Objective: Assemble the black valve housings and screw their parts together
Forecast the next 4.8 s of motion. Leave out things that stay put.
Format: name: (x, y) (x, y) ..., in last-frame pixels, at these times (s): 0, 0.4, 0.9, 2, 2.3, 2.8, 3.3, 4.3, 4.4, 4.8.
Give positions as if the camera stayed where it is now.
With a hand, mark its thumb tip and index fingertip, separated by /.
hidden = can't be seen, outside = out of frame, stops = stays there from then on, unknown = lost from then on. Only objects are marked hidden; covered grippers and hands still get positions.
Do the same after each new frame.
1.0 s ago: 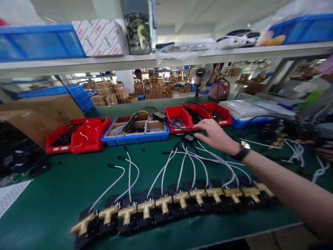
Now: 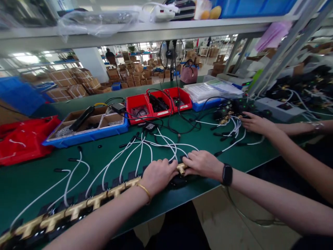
row of five black valve housings: (180, 176) (175, 158) (173, 153) stops
row of six black valve housings: (78, 212) (78, 212) (78, 212) (81, 206) (93, 183) (77, 182) stops
left hand: (178, 172)/(175, 165) (170, 150)/(167, 153) (121, 151)/(123, 146) (51, 212)/(52, 203) (68, 179)/(66, 185) outside/(20, 173) outside/(1, 212) outside outside outside
right hand: (183, 172)/(187, 161) (172, 147)/(177, 148) (173, 125)/(175, 130) (99, 187)/(105, 180) (101, 167)/(114, 166) (102, 165)/(103, 152) (104, 171)/(102, 174) (121, 189)/(122, 192) stops

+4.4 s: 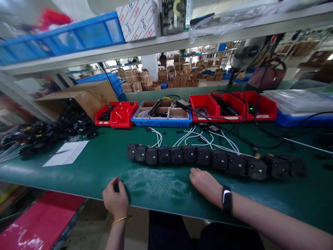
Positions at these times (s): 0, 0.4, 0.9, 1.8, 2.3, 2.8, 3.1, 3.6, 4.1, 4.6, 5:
small blue cap: hidden hidden hidden (191, 178) (190, 175) (189, 172) (188, 170) (159, 190) (116, 154) (121, 136) (119, 135)
small black ring: (164, 133) (164, 133) (164, 133) (164, 133) (164, 133) (164, 133) (164, 133) (164, 133) (166, 135) (157, 129) hidden
left hand: (120, 181)/(117, 178) (119, 182)/(117, 179) (119, 183)/(117, 179) (118, 184)/(117, 180) (118, 184)/(117, 180) (118, 184)/(117, 180) (122, 183)/(121, 179) (159, 191)/(162, 185) (124, 163)/(118, 156) (130, 158)/(122, 136) (130, 155)/(122, 135)
right hand: (195, 177)/(194, 180) (195, 177)/(194, 180) (195, 178)/(193, 181) (195, 173)/(195, 176) (195, 178)/(193, 181) (195, 176)/(194, 180) (188, 170)/(189, 173) (160, 185)/(166, 187) (163, 135)/(163, 134) (152, 131)/(153, 132) (122, 145)/(124, 147)

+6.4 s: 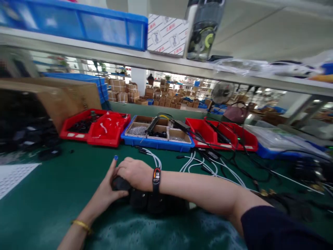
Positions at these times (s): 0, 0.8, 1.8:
left hand: (130, 187)/(116, 159) (126, 198)/(113, 159) (129, 192)/(115, 159)
right hand: (121, 179)/(121, 177) (119, 179)/(119, 179) (122, 185)/(119, 177)

